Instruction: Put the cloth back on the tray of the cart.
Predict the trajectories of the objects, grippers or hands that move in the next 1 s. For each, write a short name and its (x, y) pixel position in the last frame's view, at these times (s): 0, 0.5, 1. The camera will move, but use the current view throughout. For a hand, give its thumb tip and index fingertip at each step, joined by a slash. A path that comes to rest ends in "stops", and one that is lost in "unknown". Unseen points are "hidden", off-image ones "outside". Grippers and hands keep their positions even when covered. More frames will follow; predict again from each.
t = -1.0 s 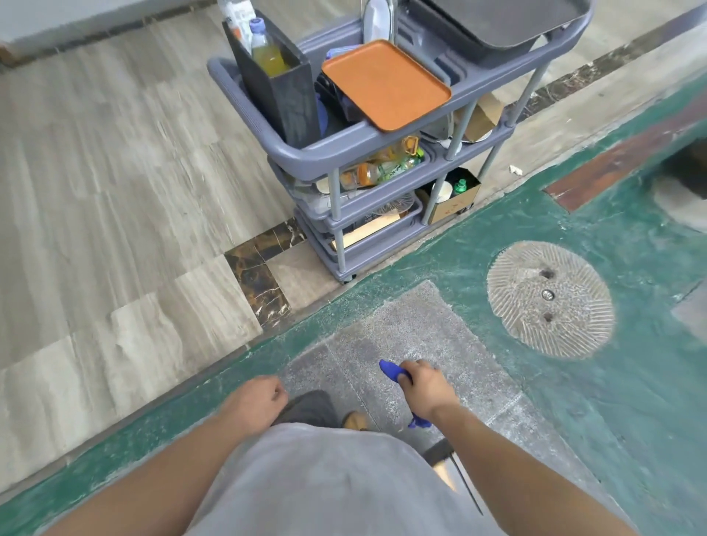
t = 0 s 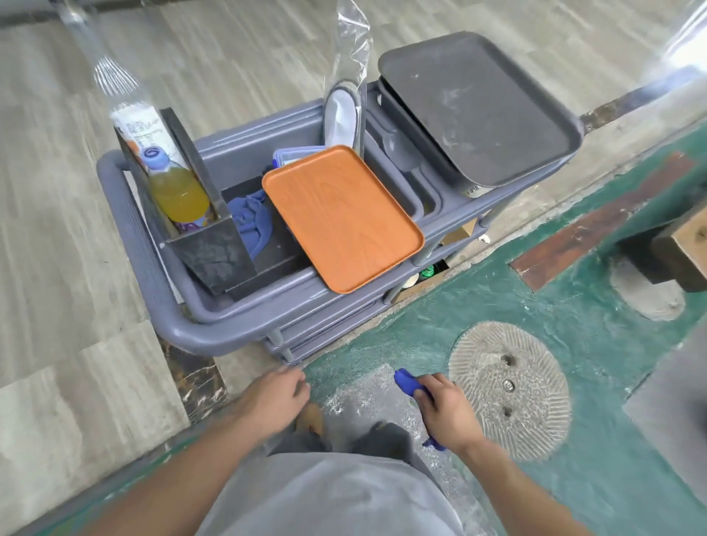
bright blue cloth: (416, 393) (383, 247) (322, 205)
left hand: (307, 383)/(305, 384) (317, 287)/(306, 290) (316, 293)/(285, 275)
right hand: (417, 391)/(412, 390) (393, 248)/(382, 246) (336, 206)/(326, 206)

